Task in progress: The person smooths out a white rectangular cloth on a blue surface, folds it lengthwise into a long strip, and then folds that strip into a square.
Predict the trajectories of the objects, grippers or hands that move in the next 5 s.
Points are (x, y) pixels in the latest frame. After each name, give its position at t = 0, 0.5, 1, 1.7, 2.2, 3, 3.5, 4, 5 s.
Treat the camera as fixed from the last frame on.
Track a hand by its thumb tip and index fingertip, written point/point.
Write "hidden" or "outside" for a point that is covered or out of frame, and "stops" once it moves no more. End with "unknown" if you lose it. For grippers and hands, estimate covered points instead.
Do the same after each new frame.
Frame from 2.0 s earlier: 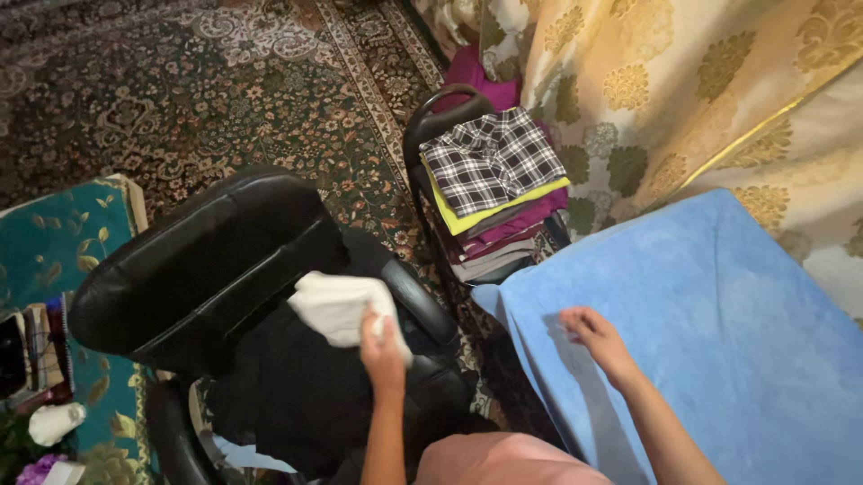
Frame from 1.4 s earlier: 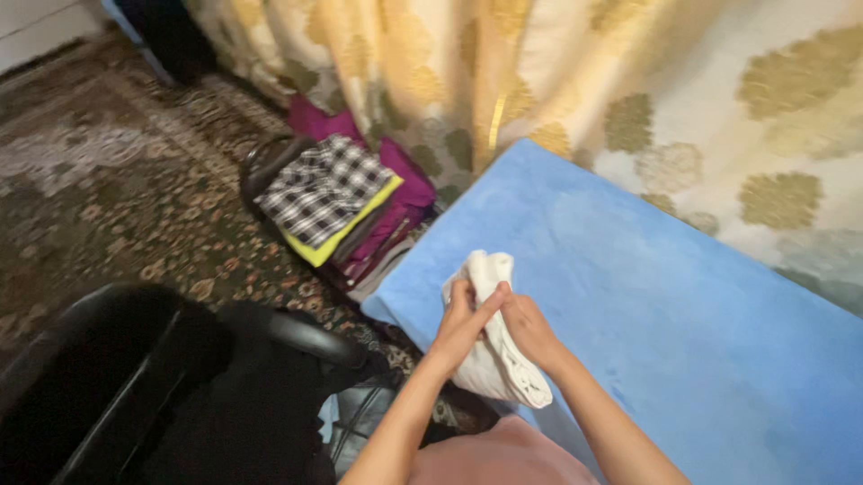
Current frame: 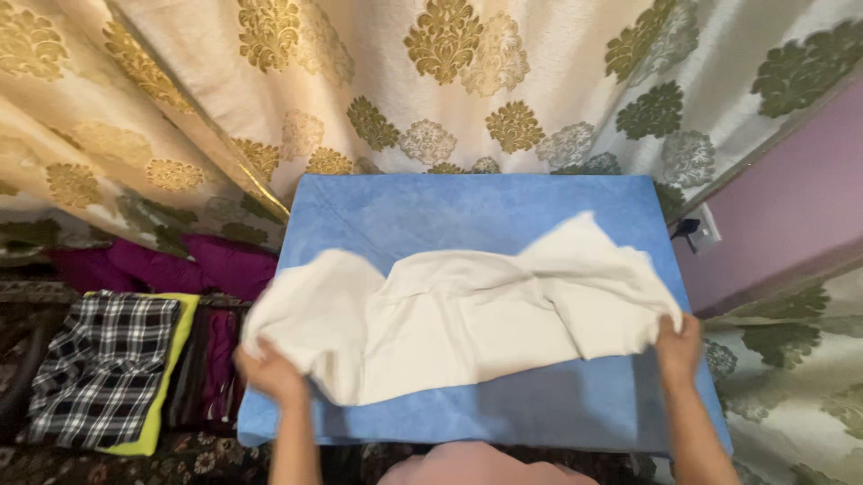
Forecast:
white cloth: (465, 319) (456, 318) (453, 305) (452, 245) (465, 231) (480, 201) (468, 262) (460, 267) (471, 269)
left hand: (272, 333)/(255, 339) (342, 331)/(344, 316) (425, 346)/(428, 296) (180, 229)/(173, 209) (109, 208)/(113, 199) (231, 252)/(236, 229) (271, 367)/(265, 369) (292, 383)/(283, 394) (225, 290)/(235, 285)
right hand: (656, 312)/(662, 310) (471, 292)/(469, 263) (489, 318)/(490, 311) (761, 211)/(747, 195) (779, 181)/(777, 174) (744, 243)/(755, 228) (671, 361)/(683, 374) (660, 350)/(666, 352) (576, 347)/(571, 379)

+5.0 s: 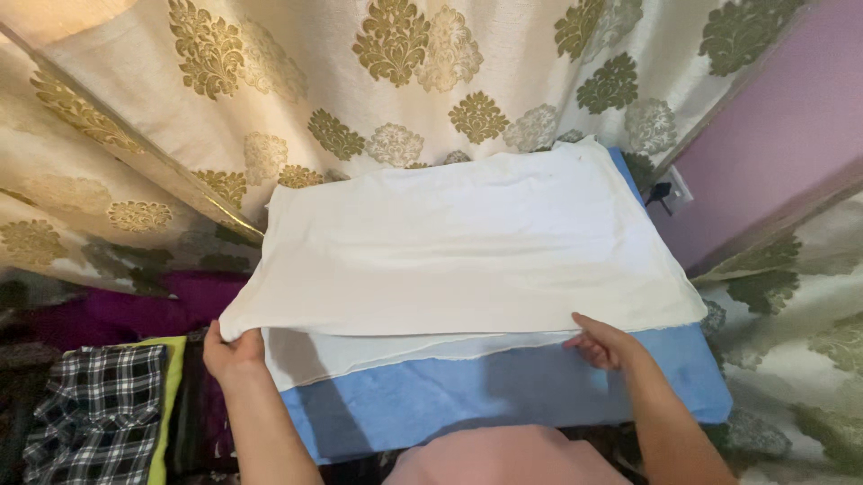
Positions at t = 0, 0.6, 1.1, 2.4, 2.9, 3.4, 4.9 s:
white cloth: (458, 256) (449, 258) (464, 251) (451, 223) (443, 237) (448, 249) (442, 252)
left hand: (212, 315)/(222, 309) (180, 285)/(175, 286) (246, 176)/(229, 180) (213, 307)/(215, 312) (253, 355)/(243, 372) (287, 339)/(284, 351) (48, 210)/(52, 221)
right hand: (572, 317)/(572, 348) (673, 238)/(675, 236) (662, 139)/(656, 149) (717, 226)/(725, 239) (694, 279)/(685, 293) (644, 277)/(639, 286) (823, 90)/(842, 106)

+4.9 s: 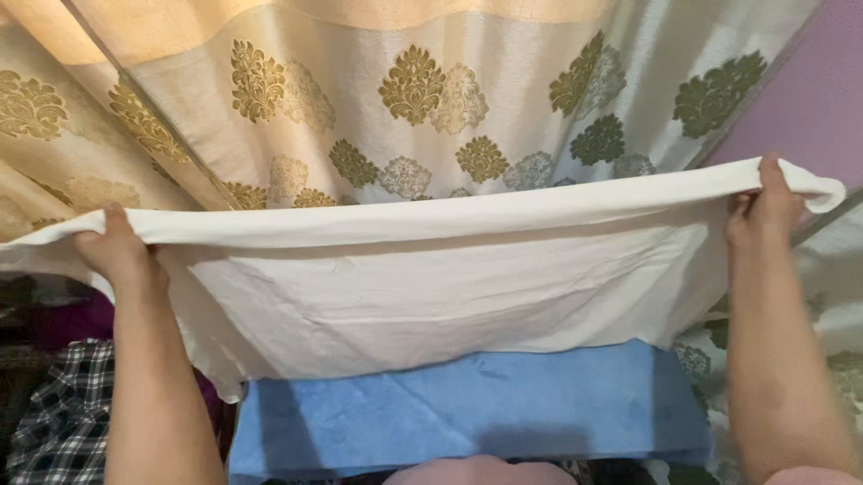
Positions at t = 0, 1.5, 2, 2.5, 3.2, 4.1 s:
white cloth: (438, 269) (446, 283) (450, 269) (458, 302) (435, 180) (444, 291)
left hand: (94, 203)/(94, 214) (276, 356)/(275, 353) (228, 327)/(227, 326) (215, 398)/(175, 386) (76, 181)/(93, 182) (176, 386)/(161, 409)
right hand: (773, 156)/(792, 170) (628, 341)/(636, 351) (678, 289)/(673, 288) (739, 332)/(734, 343) (802, 134)/(815, 144) (733, 337)/(729, 348)

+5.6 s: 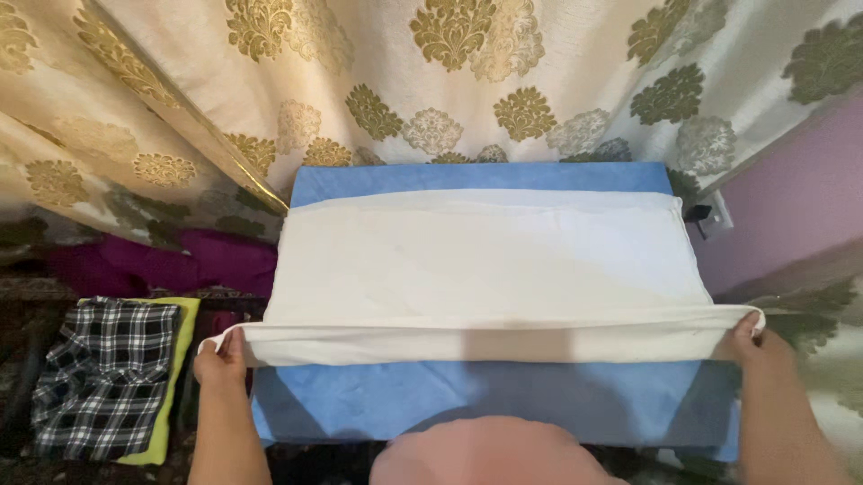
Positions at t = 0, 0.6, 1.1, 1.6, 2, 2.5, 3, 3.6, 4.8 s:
white cloth: (485, 279) (483, 274) (481, 273) (487, 309) (481, 322) (478, 315) (484, 316) (492, 315) (481, 316)
left hand: (208, 339)/(214, 339) (233, 335)/(240, 333) (265, 345)/(267, 352) (233, 392)/(240, 404) (240, 415)/(236, 424) (486, 371)/(488, 336) (405, 348)/(392, 322) (461, 367)/(458, 335) (322, 263)/(316, 250)
right hand: (749, 311)/(761, 343) (743, 319)/(732, 319) (697, 326)/(702, 341) (761, 364)/(762, 378) (753, 390)/(762, 404) (512, 359)/(512, 329) (687, 343)/(705, 319) (559, 356)/(564, 325) (528, 330)/(551, 312)

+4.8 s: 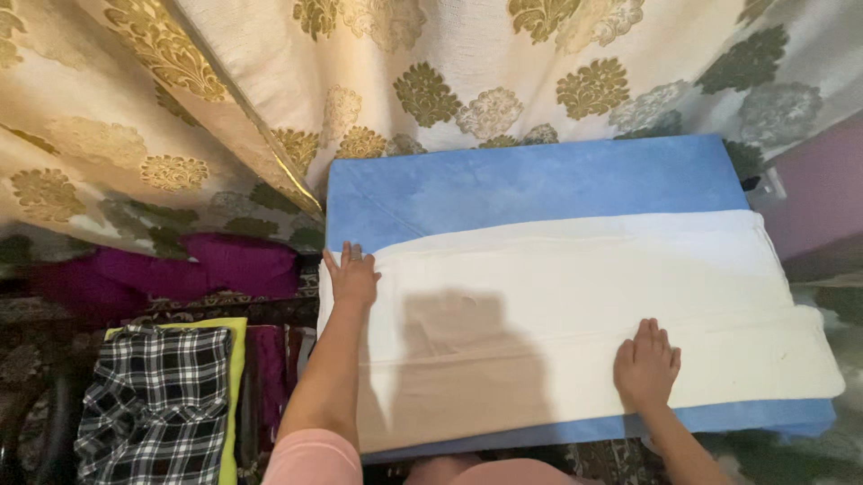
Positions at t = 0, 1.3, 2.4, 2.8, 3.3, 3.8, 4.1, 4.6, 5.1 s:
white cloth: (566, 323) (571, 357) (562, 362) (567, 360) (574, 360) (563, 354) stops
left hand: (374, 276)/(366, 262) (308, 361)/(307, 355) (430, 414)/(428, 392) (458, 412)/(455, 395) (459, 417)/(457, 400) (434, 364)/(422, 367) (446, 349)/(443, 354) (457, 330)/(457, 332) (466, 347)/(464, 344)
right hand: (624, 336)/(641, 314) (816, 311)/(801, 317) (788, 313)/(763, 286) (784, 301)/(770, 294) (785, 280)/(782, 277) (754, 339)/(761, 333) (763, 307)/(759, 320) (766, 297)/(749, 297) (769, 307)/(766, 304)

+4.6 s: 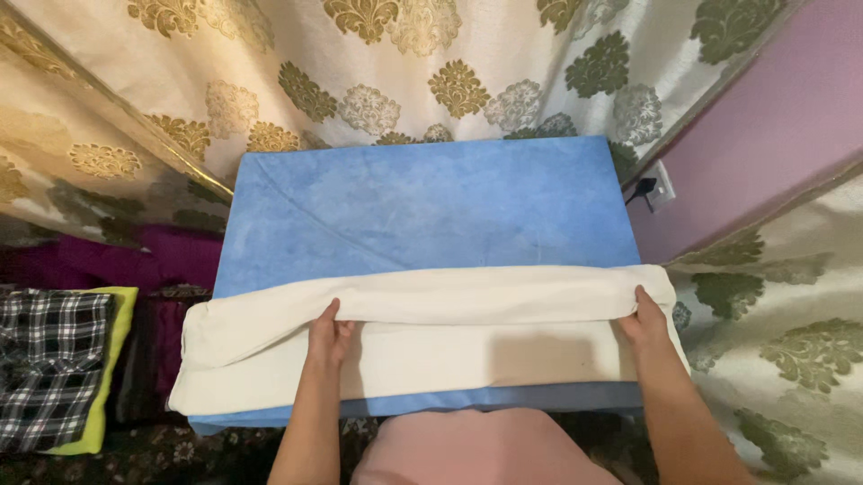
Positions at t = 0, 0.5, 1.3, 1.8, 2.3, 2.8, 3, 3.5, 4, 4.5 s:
white cloth: (431, 331) (433, 329) (435, 334) (424, 332) (426, 335) (412, 335) stops
left hand: (339, 304)/(341, 307) (344, 319)/(345, 318) (264, 330)/(270, 342) (218, 353)/(204, 371) (213, 306)/(208, 318) (175, 291)/(175, 297) (184, 316)/(176, 311) (188, 322)/(183, 325) (195, 330)/(199, 335) (207, 306)/(209, 307)
right hand: (638, 283)/(629, 285) (638, 292)/(642, 291) (587, 288)/(590, 269) (458, 304)/(466, 282) (460, 304)/(469, 283) (459, 304)/(467, 284) (458, 305)/(466, 285) (451, 300)/(466, 283) (447, 304)/(463, 280) (446, 307)/(464, 284)

